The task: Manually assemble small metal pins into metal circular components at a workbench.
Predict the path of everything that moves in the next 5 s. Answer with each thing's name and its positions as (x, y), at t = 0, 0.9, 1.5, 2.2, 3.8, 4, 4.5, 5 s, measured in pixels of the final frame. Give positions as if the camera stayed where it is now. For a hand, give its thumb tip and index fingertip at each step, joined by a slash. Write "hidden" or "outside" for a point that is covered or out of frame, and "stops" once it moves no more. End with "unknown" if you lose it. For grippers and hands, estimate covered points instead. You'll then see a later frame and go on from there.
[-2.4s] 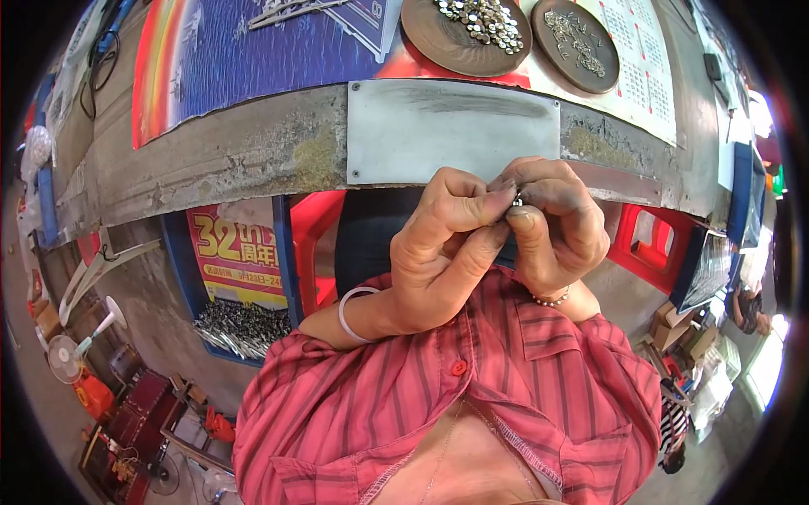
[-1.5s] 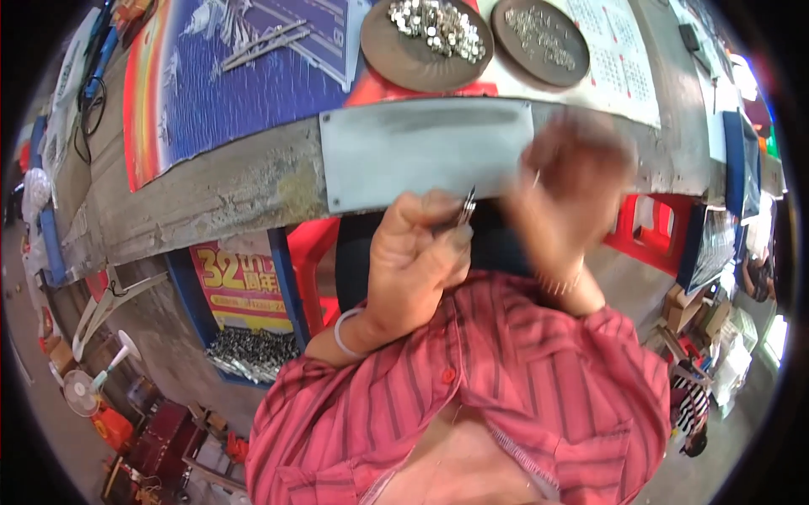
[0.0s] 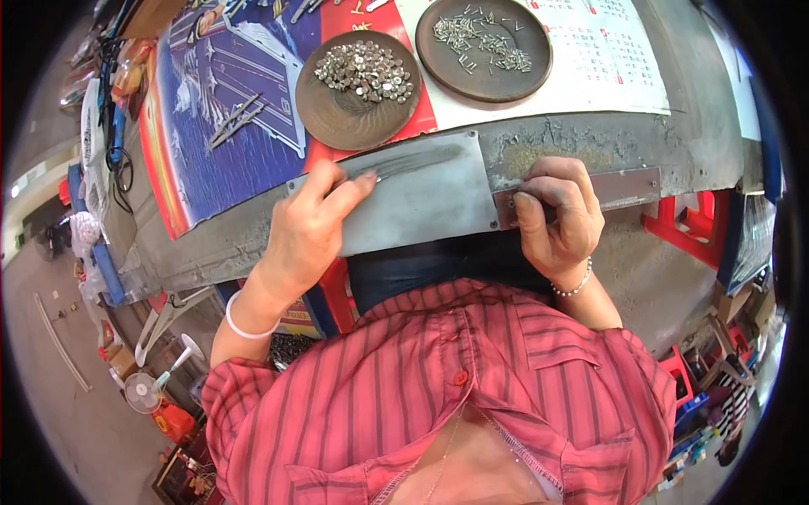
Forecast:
slim pointed metal component: (374, 181) (403, 213) (411, 260) (423, 257) (398, 278) (403, 266) (292, 364) hidden
left hand: (349, 196)/(373, 179) (392, 243)/(404, 201) (405, 279)/(393, 247) (411, 277)/(405, 245) (387, 300)/(380, 274) (385, 297)/(377, 275) (294, 366)/(288, 361) (274, 370)/(268, 365)
right hand: (512, 190)/(530, 186) (437, 242)/(448, 228) (400, 258)/(417, 255) (413, 258)/(426, 251) (407, 274)/(404, 268) (418, 254)/(423, 228) (317, 315)/(333, 283) (378, 277)/(382, 268)

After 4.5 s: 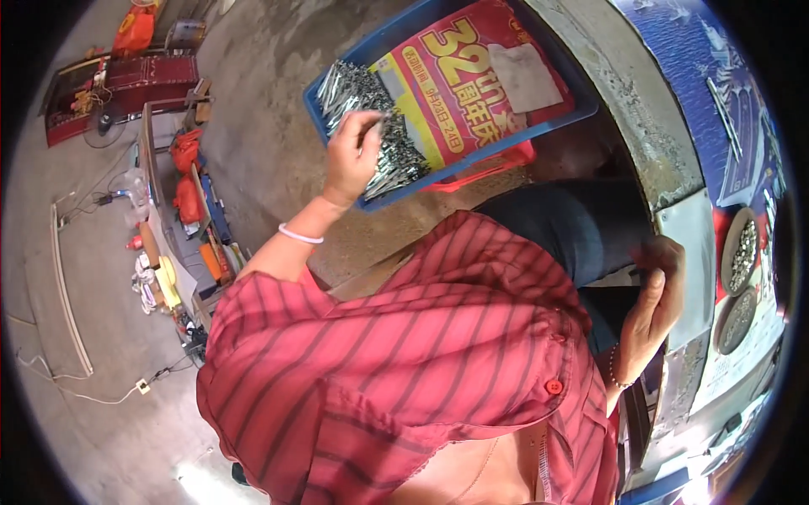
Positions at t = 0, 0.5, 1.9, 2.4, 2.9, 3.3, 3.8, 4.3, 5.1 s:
slim pointed metal component: hidden hidden (669, 329) (674, 326) (687, 330) (691, 352) (692, 342) (702, 315) (702, 290)
left hand: (380, 130)/(383, 120) (360, 102)/(365, 91) (644, 322)/(666, 314) (656, 323)/(664, 316) (673, 322)/(679, 314) (672, 327)/(691, 334) (670, 309)/(688, 325) (682, 295)/(699, 301) (683, 277)/(693, 275)
right hand: (663, 268)/(649, 248) (654, 291)/(653, 288) (729, 331)/(732, 335) (737, 335)/(739, 337) (741, 335)/(740, 330) (706, 343)/(694, 336) (691, 332)/(681, 333) (677, 332)/(695, 327) (716, 297)/(721, 302)

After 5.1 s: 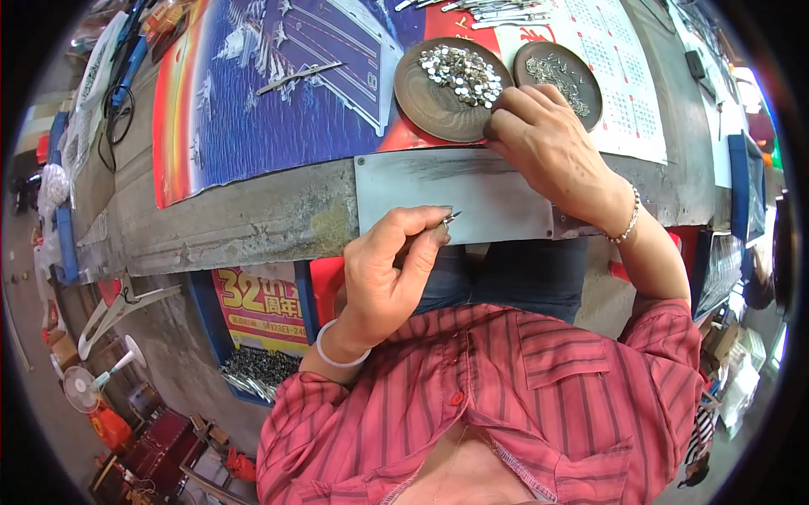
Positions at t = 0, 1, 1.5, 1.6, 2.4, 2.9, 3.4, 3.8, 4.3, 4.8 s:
slim pointed metal component: (447, 220) (508, 249) (517, 248) (522, 256) (473, 273) (475, 210) (488, 169) (486, 179) (475, 163) (536, 226)
left hand: (434, 233)/(438, 213) (499, 274)/(511, 244) (503, 277)/(512, 251) (502, 281)/(513, 255) (481, 277)/(477, 252) (461, 222)/(482, 204) (462, 181)/(490, 167) (453, 188)/(485, 175) (451, 185)/(480, 165) (512, 258)/(526, 217)
right hand: (502, 144)/(509, 137) (513, 254)/(520, 234) (504, 256)/(517, 256) (487, 275)/(505, 268) (498, 232)/(567, 166) (590, 190)/(604, 180) (581, 184)/(593, 184) (574, 189)/(589, 188) (572, 183)/(584, 184) (517, 234)/(536, 225)

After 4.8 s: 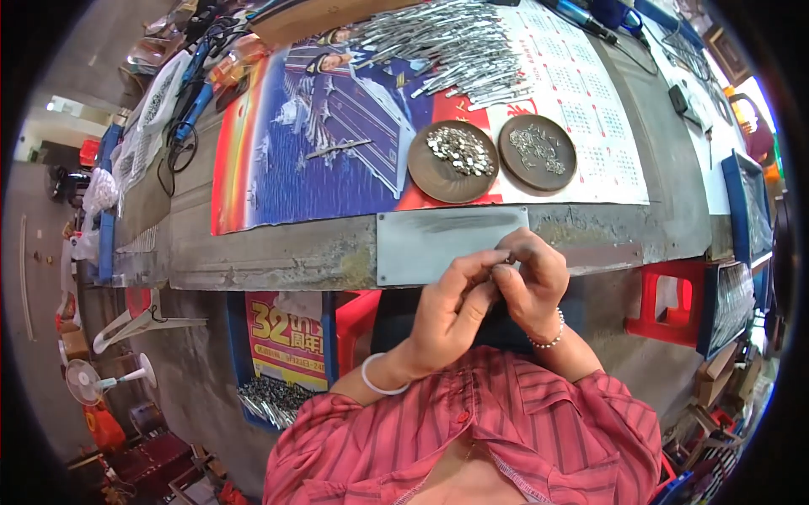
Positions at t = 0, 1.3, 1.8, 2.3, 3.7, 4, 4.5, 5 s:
slim pointed metal component: (508, 261) (490, 279) (482, 273) (486, 274) (487, 272) (483, 268) (482, 290) (445, 286)
left hand: (490, 287)/(499, 254) (479, 305)/(479, 279) (474, 294)/(470, 267) (476, 297)/(478, 274) (472, 299)/(471, 284) (471, 297)/(471, 281) (471, 310)/(479, 278) (442, 306)/(446, 279)
right hand: (492, 267)/(510, 262) (476, 281)/(497, 279) (478, 283)/(489, 277) (485, 279)/(492, 276) (480, 286)/(487, 280) (474, 283)/(484, 276) (478, 288)/(490, 288) (457, 300)/(460, 292)

